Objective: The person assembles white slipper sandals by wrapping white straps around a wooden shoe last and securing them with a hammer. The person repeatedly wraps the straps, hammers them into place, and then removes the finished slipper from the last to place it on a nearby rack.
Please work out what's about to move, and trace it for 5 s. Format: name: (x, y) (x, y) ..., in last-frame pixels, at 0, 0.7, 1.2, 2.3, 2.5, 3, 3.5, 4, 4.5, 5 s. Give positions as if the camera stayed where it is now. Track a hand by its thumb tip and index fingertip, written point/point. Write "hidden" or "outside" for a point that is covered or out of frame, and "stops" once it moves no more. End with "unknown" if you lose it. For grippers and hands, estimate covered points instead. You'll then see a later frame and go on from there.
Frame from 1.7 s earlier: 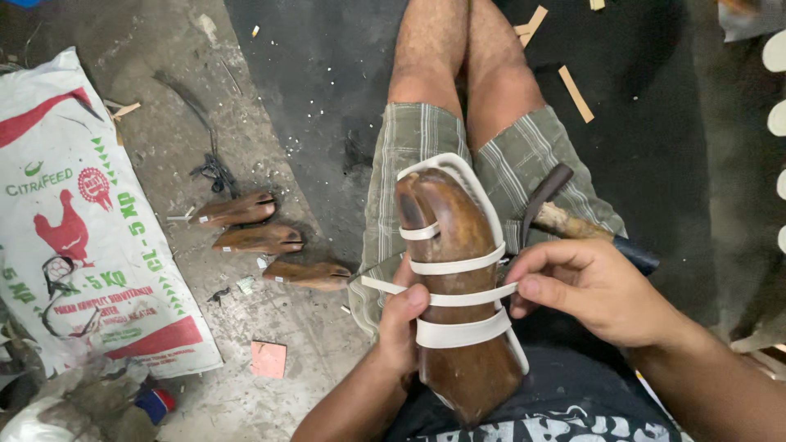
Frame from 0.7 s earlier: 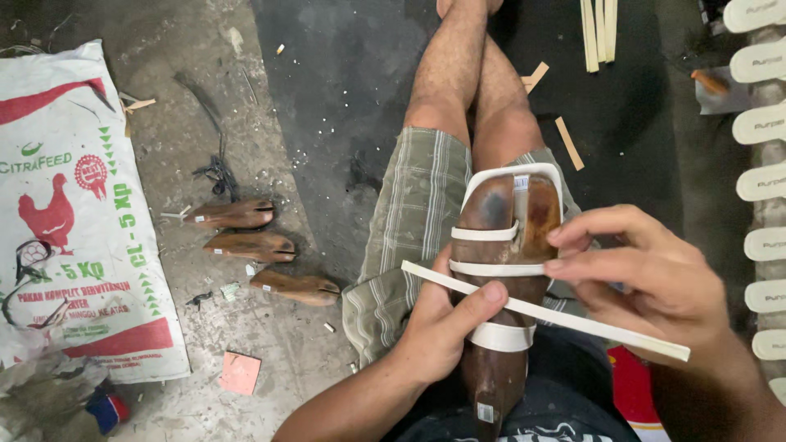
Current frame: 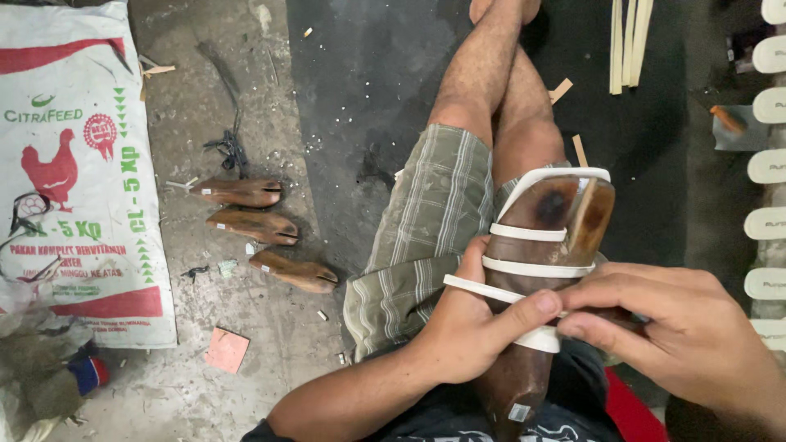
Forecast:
wooden shoe last: (538, 295) (490, 302) (458, 313) (562, 333) (579, 332) (609, 342) (630, 402) hidden hidden hidden
white multi-strap sandal: (540, 268) (501, 279) (478, 291) (566, 304) (580, 299) (597, 308) (621, 367) (598, 169) (555, 182) (542, 181)
thin white strap: (510, 296) (479, 311) (450, 320) (537, 329) (564, 325) (607, 331) (630, 406) hidden hidden hidden
cobbler's hammer: (581, 266) (581, 266) (581, 266) (581, 266) (581, 266) (581, 266) (581, 266) (572, 273) (607, 226) outside
left hand: (546, 302)/(521, 246) (468, 297)/(480, 245) (420, 298)/(472, 274) (549, 319)/(540, 279) (555, 317)/(525, 291) (550, 300)/(561, 306) (581, 364)/(607, 331) (562, 212)/(547, 154) (538, 193)/(521, 150) (499, 159)/(485, 148)
right hand: (584, 334)/(577, 303) (559, 320)/(552, 306) (515, 318)/(504, 311) (652, 219)/(589, 206) (638, 205)/(605, 212) (722, 212)/(675, 233) outside/(746, 288) (559, 314)/(586, 273) (608, 248)/(585, 234) (720, 273)/(694, 228)

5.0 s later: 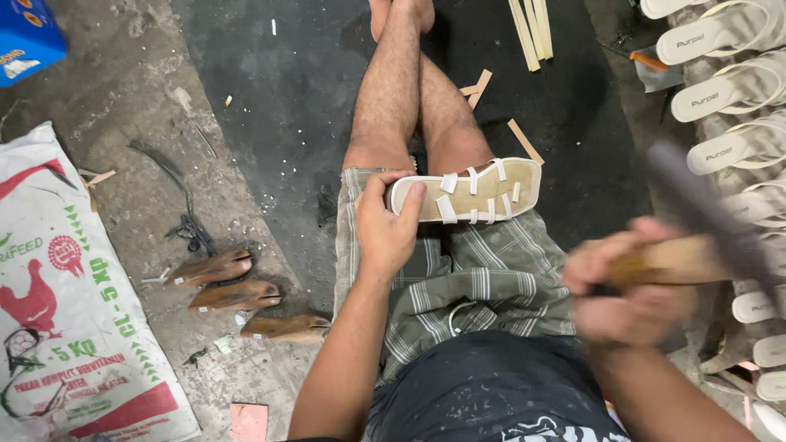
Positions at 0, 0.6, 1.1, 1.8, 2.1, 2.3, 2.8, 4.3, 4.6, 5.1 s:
cobbler's hammer: (675, 260) (524, 219) (562, 221) (555, 229) (527, 231) (509, 210) (627, 255) (550, 219) (566, 228) (777, 225)
left hand: (420, 186)/(405, 177) (418, 177)/(402, 167) (409, 170)/(402, 165) (409, 164)/(397, 157) (409, 163)/(394, 159) (411, 164)/(396, 160) (409, 161)/(393, 157) (408, 166)/(393, 162) (409, 164)/(394, 160) (402, 178)/(389, 173)
right hand: (625, 263)/(596, 220) (524, 230)/(517, 221) (555, 251)/(566, 200) (532, 234)/(539, 181) (508, 242)/(509, 196) (508, 237)/(507, 188) (570, 271)/(601, 218) (548, 254)/(559, 210) (566, 258)/(581, 215) (613, 233)/(632, 181)

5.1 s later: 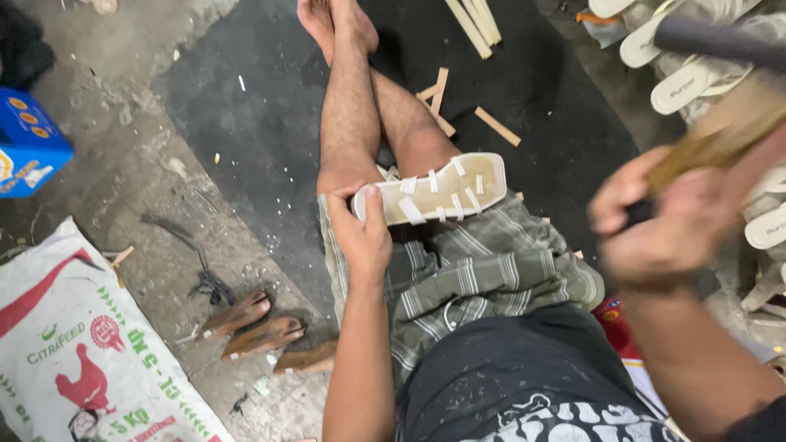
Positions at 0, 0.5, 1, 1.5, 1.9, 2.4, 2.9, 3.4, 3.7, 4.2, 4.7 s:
wooden shoe last: hidden (376, 199) (395, 196) (396, 185) hidden hidden hidden hidden (400, 240) (469, 195) (446, 206)
white multi-strap sandal: (430, 195) (400, 222) (401, 214) (408, 204) (411, 201) (408, 208) (420, 208) (433, 220) (438, 244) (450, 209) (418, 207)
thin white strap: hidden hidden hidden hidden hidden hidden hidden hidden hidden (479, 241) (438, 210)
cobbler's hammer: (712, 141) (506, 274) (496, 257) stops
flat tan strip: (497, 126) (497, 126) (486, 123) (458, 111) (414, 202) (419, 205) (428, 208) (426, 233) (443, 258) hidden hidden
left hand: (370, 188)/(359, 187) (334, 211)/(328, 206) (349, 231)/(332, 226) (351, 210)/(343, 201) (376, 203)/(344, 189) (388, 207)/(348, 195) (378, 202)/(349, 192) (344, 256)/(317, 243) (369, 288)/(323, 278) (420, 266)/(425, 225) (409, 269)/(383, 199)
right hand: (569, 190)/(576, 135) (539, 285)/(527, 273) (489, 134)/(497, 123) (477, 136)/(482, 128) (441, 210)/(444, 179) (419, 208)/(426, 175) (472, 200)/(468, 168) (547, 196)/(523, 128) (484, 233)/(530, 134) (492, 280)/(500, 205) (490, 263)/(486, 203)

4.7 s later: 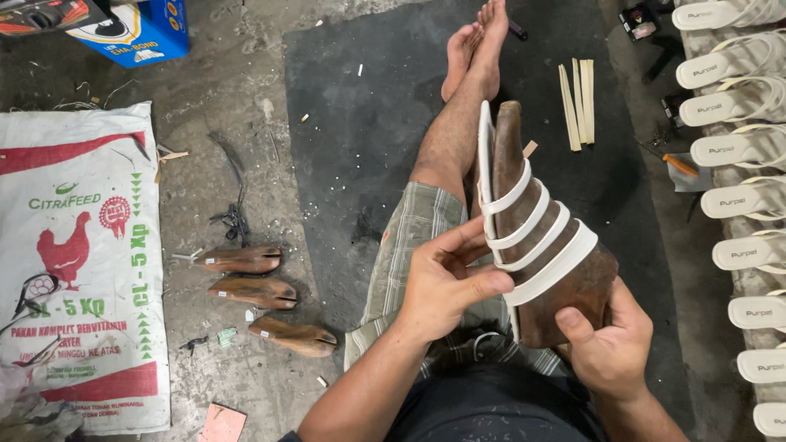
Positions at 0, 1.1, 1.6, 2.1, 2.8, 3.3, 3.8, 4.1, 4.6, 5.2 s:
wooden shoe last: (540, 246) hidden hidden hidden (510, 299) (533, 274) (542, 327) (542, 345) (535, 346) (535, 350)
white multi-strap sandal: (522, 233) (623, 155) outside hidden hidden hidden hidden hidden hidden hidden
white sandal sole with toe strap: hidden hidden hidden hidden (416, 192) (489, 245) (525, 238) (522, 262) (509, 270) (507, 277)
left hand: (504, 277)/(494, 213) (530, 160)/(568, 161) outside (628, 210)/(590, 160) (385, 171)/(419, 152) (469, 235)/(506, 223) (491, 261)/(583, 286) (484, 285)/(577, 306) (542, 283)/(555, 260) (542, 290)/(558, 264)
right hand: (564, 310)/(574, 260) (634, 295)/(652, 233) unknown

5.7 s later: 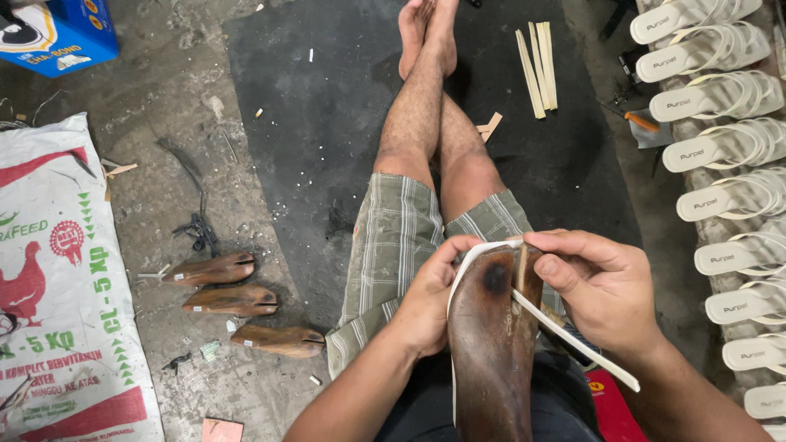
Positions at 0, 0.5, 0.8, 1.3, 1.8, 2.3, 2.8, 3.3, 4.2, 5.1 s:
wooden shoe last: (491, 341) (495, 353) (496, 369) (523, 346) (547, 341) (564, 376) (506, 317) (468, 230) (480, 229) (510, 325)
white sandal sole with toe strap: (458, 273) (465, 266) (489, 237) (481, 317) (503, 327) (518, 348) (487, 237) (451, 191) (463, 185) (488, 240)
wide white strap: hidden hidden hidden hidden hidden hidden hidden (534, 58) (469, 174) (531, 175)
left hand: (487, 279)/(487, 243) (496, 325)/(468, 249) (531, 301)/(502, 284) (480, 297)/(475, 296) (482, 283)/(490, 283) (505, 315)/(597, 296) (466, 258)/(488, 247) (465, 230)/(460, 208) (480, 233)/(494, 200) (511, 343)/(509, 260)
right hand: (542, 263)/(530, 242) (544, 268)/(535, 244) (544, 255)/(536, 231) (592, 245)/(581, 229) (628, 247)/(614, 235) (663, 285)/(644, 270) (558, 237)/(546, 220) (519, 93)/(527, 95) (531, 228)/(520, 228) (553, 228)/(533, 206)

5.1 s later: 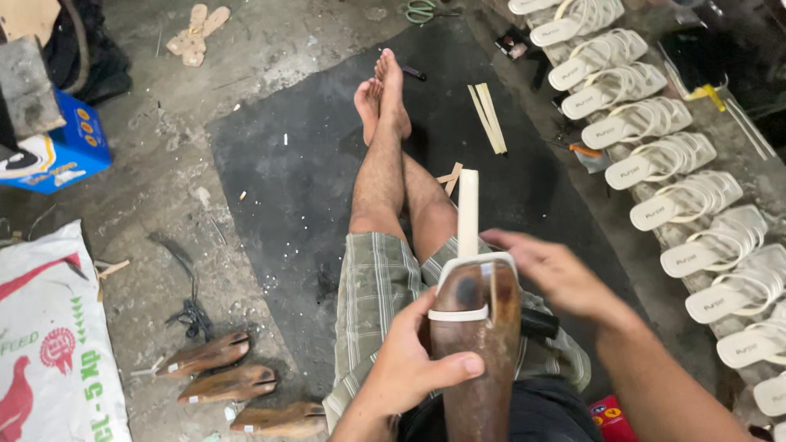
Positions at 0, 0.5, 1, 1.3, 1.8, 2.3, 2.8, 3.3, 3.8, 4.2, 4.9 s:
wooden shoe last: (476, 350) (465, 329) (476, 356) (480, 354) (479, 355) (432, 385) (417, 428) outside (505, 372) (552, 369) hidden
white sandal sole with toe strap: (445, 276) (443, 260) (438, 289) (442, 286) (441, 288) (451, 318) (439, 365) outside (464, 344) (514, 356) (617, 430)
wide white strap: (468, 215) (480, 300) (492, 388) (509, 391) (502, 403) (449, 427) outside (477, 438) (515, 393) (531, 378) outside
left hand: (476, 365)/(469, 291) (462, 328)/(447, 288) (470, 393)/(456, 298) (481, 386)/(461, 305) (481, 397)/(463, 306) (403, 418)/(412, 329) outside/(426, 399) (421, 439)/(440, 388) (498, 409)/(448, 326) (478, 385)/(493, 395) outside/(564, 409)
right hand: (510, 257)/(492, 240) (520, 286)/(504, 273) (528, 381)/(522, 362) (545, 389)/(546, 372) (537, 410)/(538, 391) (493, 405)/(489, 407) (482, 430)/(475, 432) outside (517, 260)/(490, 268) (541, 242)/(541, 262) (710, 378)/(716, 383)

